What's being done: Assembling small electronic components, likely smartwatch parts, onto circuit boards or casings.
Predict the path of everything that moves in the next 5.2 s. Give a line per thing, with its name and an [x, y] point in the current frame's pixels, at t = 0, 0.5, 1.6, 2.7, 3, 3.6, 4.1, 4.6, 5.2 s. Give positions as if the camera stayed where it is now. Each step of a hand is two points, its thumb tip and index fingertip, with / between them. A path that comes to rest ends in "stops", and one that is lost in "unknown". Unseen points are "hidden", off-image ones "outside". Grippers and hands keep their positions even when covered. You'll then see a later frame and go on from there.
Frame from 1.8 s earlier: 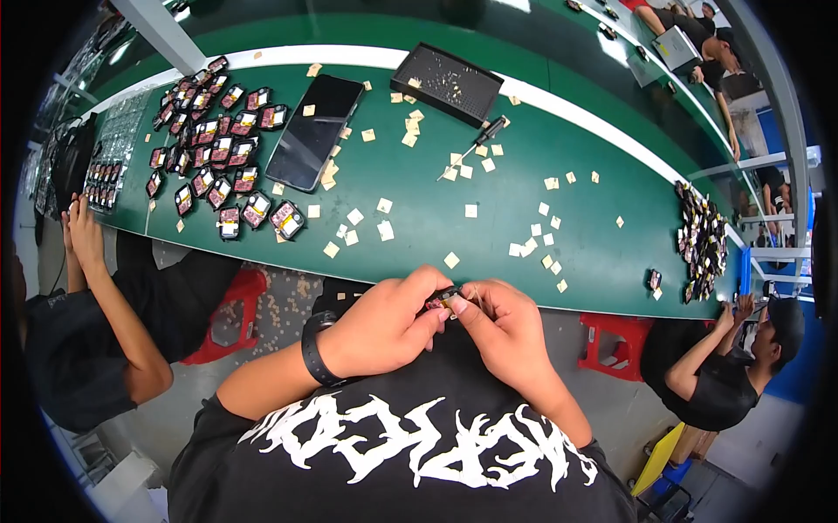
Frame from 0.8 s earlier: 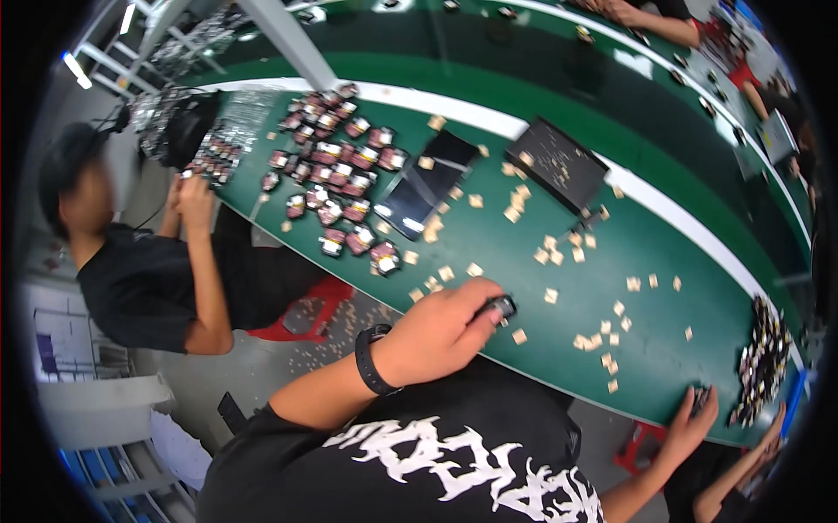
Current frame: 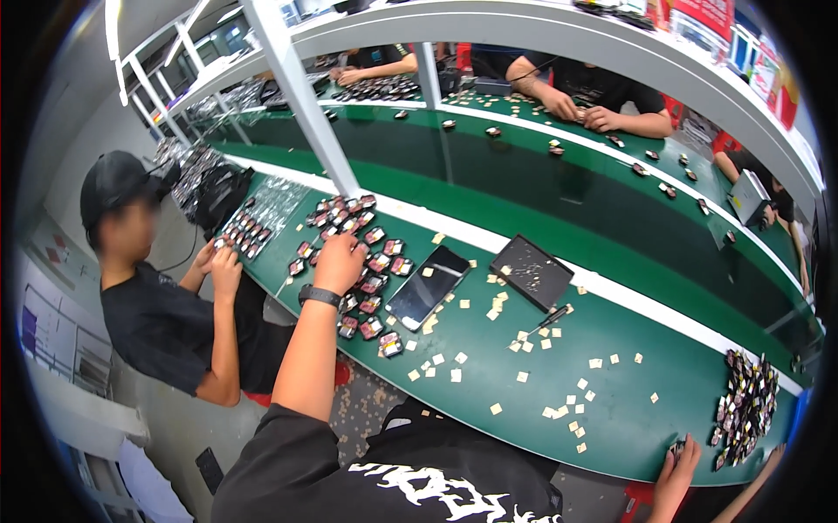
black smartwatch casing with circuit board: [677, 447] [568, 439] [573, 423] [560, 418] [552, 421] [543, 424] [547, 426] [549, 428] [556, 429]
metal tweezers: hidden hidden hidden [554, 429] [552, 430] [542, 447] [547, 455] hidden hidden
small yellow backing paper square: hidden hidden hidden hidden hidden [548, 438] [535, 452] [566, 440] [557, 452]
left hand: [360, 250]/[353, 247] [525, 392]/[534, 414] [549, 435]/[563, 410] [532, 424]/[550, 409] [529, 429]/[548, 417] [522, 432]/[542, 419] [526, 433]/[546, 424] [523, 439]/[545, 425] [531, 438]/[553, 426]
right hand: [673, 456]/[689, 439] [521, 452]/[530, 427] [564, 436]/[557, 433] [544, 435]/[543, 442] [542, 436]/[541, 444] [524, 451]/[543, 431] [531, 453]/[543, 439] [546, 446]/[545, 442] [540, 453]/[546, 443]

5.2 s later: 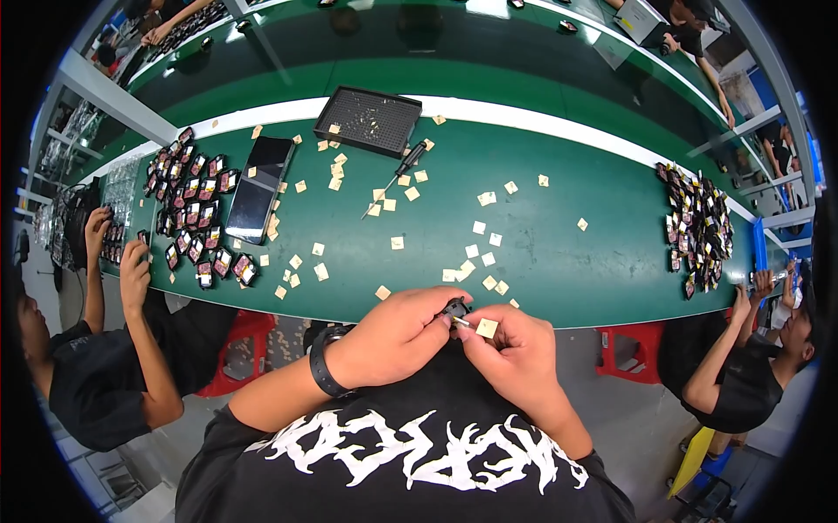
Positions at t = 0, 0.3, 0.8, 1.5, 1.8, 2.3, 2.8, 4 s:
black smartwatch casing with circuit board: [454, 311] [462, 314] [461, 327] [420, 324] [411, 317] [354, 295] [366, 301] [201, 195]
small yellow backing paper square: [487, 328] [485, 328] [504, 294] [438, 353] [429, 345] [635, 280] hidden hidden
left hand: [444, 322]/[468, 297] [446, 330]/[471, 300] [446, 345]/[474, 319] [418, 339]/[445, 303] [411, 333]/[432, 296] [355, 302]/[368, 281] [362, 332]/[376, 266] [206, 199]/[200, 191]
right hand: [467, 336]/[467, 321] [468, 328]/[470, 315] [460, 327]/[480, 309] [433, 353]/[428, 318] [426, 358]/[420, 315] [623, 286]/[634, 277] [675, 259]/[687, 261] [671, 259]/[678, 262]

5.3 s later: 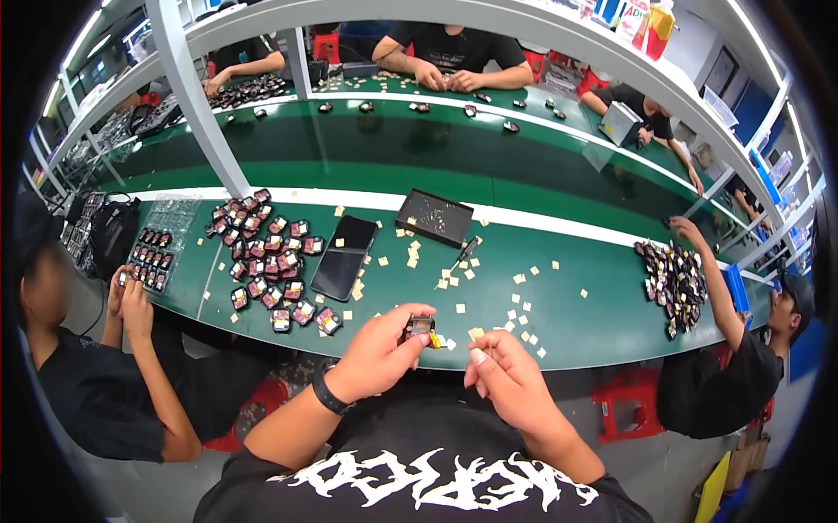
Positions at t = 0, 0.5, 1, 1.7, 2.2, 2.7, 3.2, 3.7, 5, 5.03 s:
black smartwatch casing with circuit board: [420, 328] [449, 331] [454, 342] [471, 345] [472, 350] [473, 351] [473, 355] [481, 365] [494, 347] [500, 347]
small yellow backing paper square: [477, 335] [472, 336] [467, 338] [483, 343] [494, 346] [503, 338] [496, 360] [514, 338] hidden hidden
left hand: [425, 342]/[432, 317] [446, 340]/[452, 320] [458, 349]/[466, 342] [473, 352]/[485, 346] [468, 354]/[478, 349] [468, 360]/[478, 349] [467, 362]/[479, 354] [468, 381]/[482, 363] [497, 357]/[495, 339] [499, 356]/[497, 337]
right hand: [475, 352]/[470, 362] [459, 347]/[464, 348] [473, 351]/[479, 351] [488, 347]/[484, 340] [486, 356]/[487, 350] [488, 353]/[488, 345] [483, 363]/[486, 356] [479, 367]/[487, 355] [606, 334]/[606, 333] [626, 328]/[628, 329]

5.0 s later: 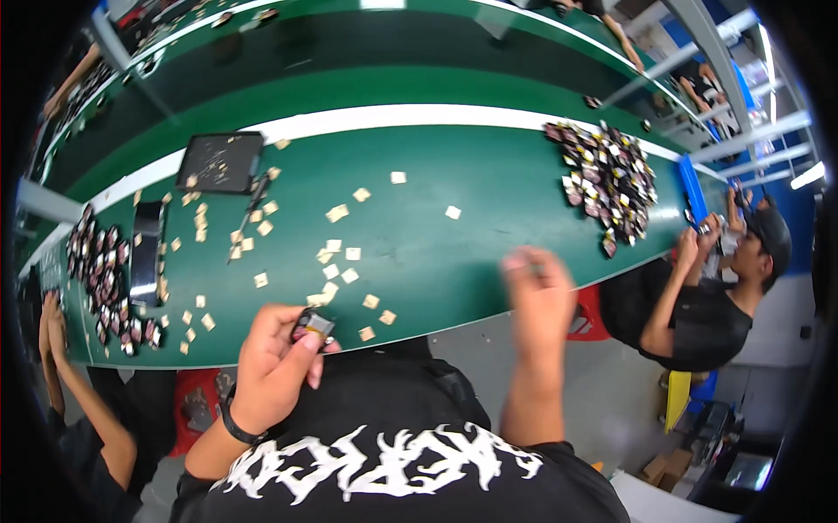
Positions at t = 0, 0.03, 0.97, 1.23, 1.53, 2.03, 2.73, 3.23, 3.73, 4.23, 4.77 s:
black smartwatch casing with circuit board: [313, 328] [318, 329] [156, 288] [100, 299] [104, 287] hidden hidden hidden hidden hidden hidden
black smartwatch casing with circuit board: hidden hidden hidden hidden hidden hidden [419, 270] [310, 309] [307, 310] [313, 310] [334, 314]
left hand: [318, 342]/[314, 314] [317, 343]/[314, 312] [155, 301]/[155, 288] [101, 305]/[97, 304] [110, 295]/[111, 291] [103, 291]/[92, 289] [254, 313]/[252, 277] [313, 324]/[314, 282] [311, 322]/[309, 293] [310, 317]/[316, 293] [325, 322]/[339, 301]
right hand: [512, 271]/[514, 267] [548, 255]/[552, 254] [621, 226]/[632, 230] [620, 219]/[628, 221] [618, 222]/[623, 220] [597, 252]/[605, 252] [439, 296]/[429, 281] [381, 314]/[388, 337] [333, 337]/[336, 328] [329, 326]/[345, 326] [350, 313]/[352, 305]

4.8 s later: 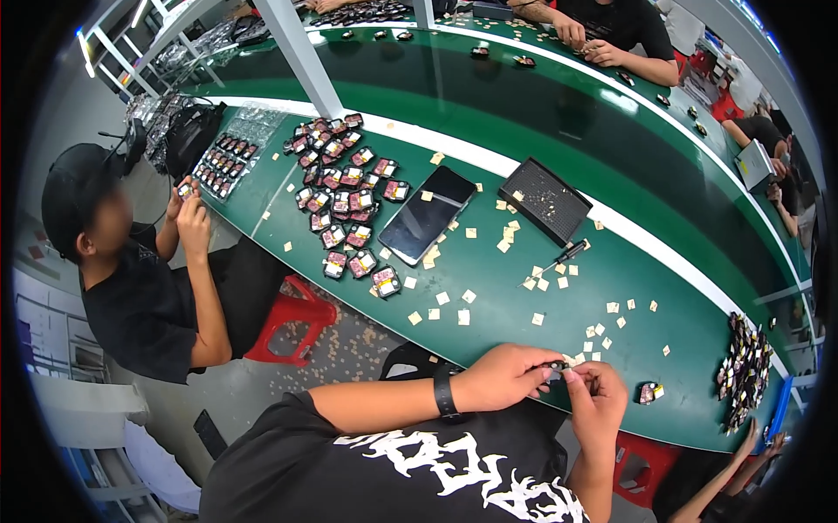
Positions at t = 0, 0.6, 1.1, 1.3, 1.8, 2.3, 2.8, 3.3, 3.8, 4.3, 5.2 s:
black smartwatch casing with circuit board: [555, 370] [544, 366] [552, 370] [553, 365] [544, 359] [540, 355] [516, 353] [496, 326] [482, 312] [333, 174] hidden
black smartwatch casing with circuit board: [648, 392] [648, 392] [648, 392] [648, 392] [648, 392] [648, 392] [651, 388] [653, 385] [651, 390] [639, 381] [533, 346]
left hand: [549, 373]/[563, 362] [540, 367]/[554, 356] [549, 373]/[559, 365] [545, 367]/[555, 362] [540, 362]/[553, 354] [534, 360]/[546, 351] [514, 356]/[528, 343] [470, 342]/[509, 290] [466, 330]/[490, 286] [335, 179]/[327, 167] [531, 353]/[540, 336]
right hand: [566, 375]/[573, 370] [560, 383]/[564, 371] [556, 382]/[563, 376] [560, 372]/[567, 370] [554, 371]/[557, 365] [543, 358]/[555, 358] [627, 383]/[638, 377] [640, 382]/[662, 371] [643, 391]/[658, 376] [633, 379]/[648, 364] [561, 361]/[549, 374]

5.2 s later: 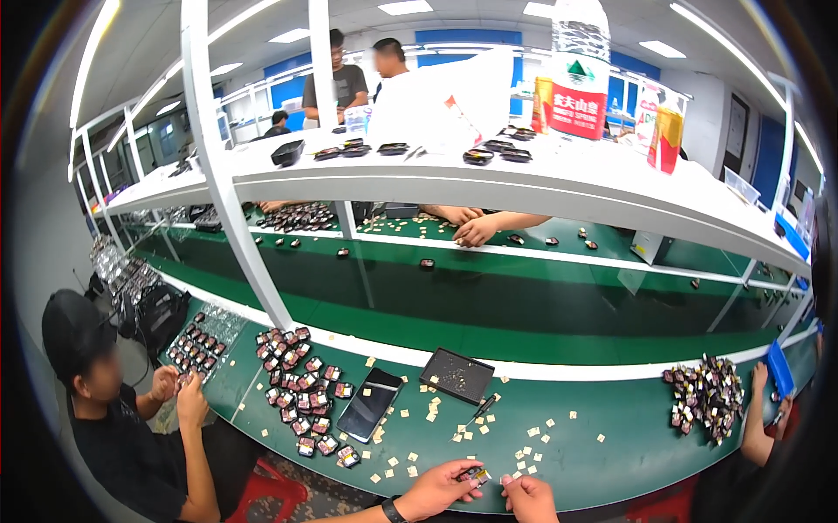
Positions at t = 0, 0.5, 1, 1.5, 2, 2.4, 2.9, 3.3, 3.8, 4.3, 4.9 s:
black smartwatch casing with circuit board: [474, 476] [477, 462] [485, 469] [488, 478] [495, 484] [490, 485] [489, 486] [489, 484] [484, 490] [480, 490] [480, 499]
metal tweezers: hidden [501, 496] [499, 513] [508, 495] [512, 495] [516, 495] [516, 496] [513, 491] hidden hidden outside
small yellow backing paper square: hidden hidden hidden hidden hidden [503, 486] [502, 485] [505, 480] [507, 473] [530, 502] outside
left hand: [477, 482]/[483, 470] [472, 471]/[479, 451] [477, 480]/[485, 457] [478, 487]/[486, 466] [481, 490]/[492, 473] [482, 490]/[491, 478] [484, 492]/[494, 480] [481, 495]/[493, 476] [476, 504]/[494, 486] [465, 505]/[486, 480] [457, 514]/[490, 486]
right hand: [509, 481]/[504, 494] [500, 502]/[493, 484] [492, 499]/[501, 497] [495, 496]/[508, 497] [502, 496]/[508, 477] [496, 501]/[502, 490] [498, 495]/[499, 488] [495, 492]/[497, 486] [484, 493]/[497, 490] [515, 505]/[519, 505] outside/[516, 520]

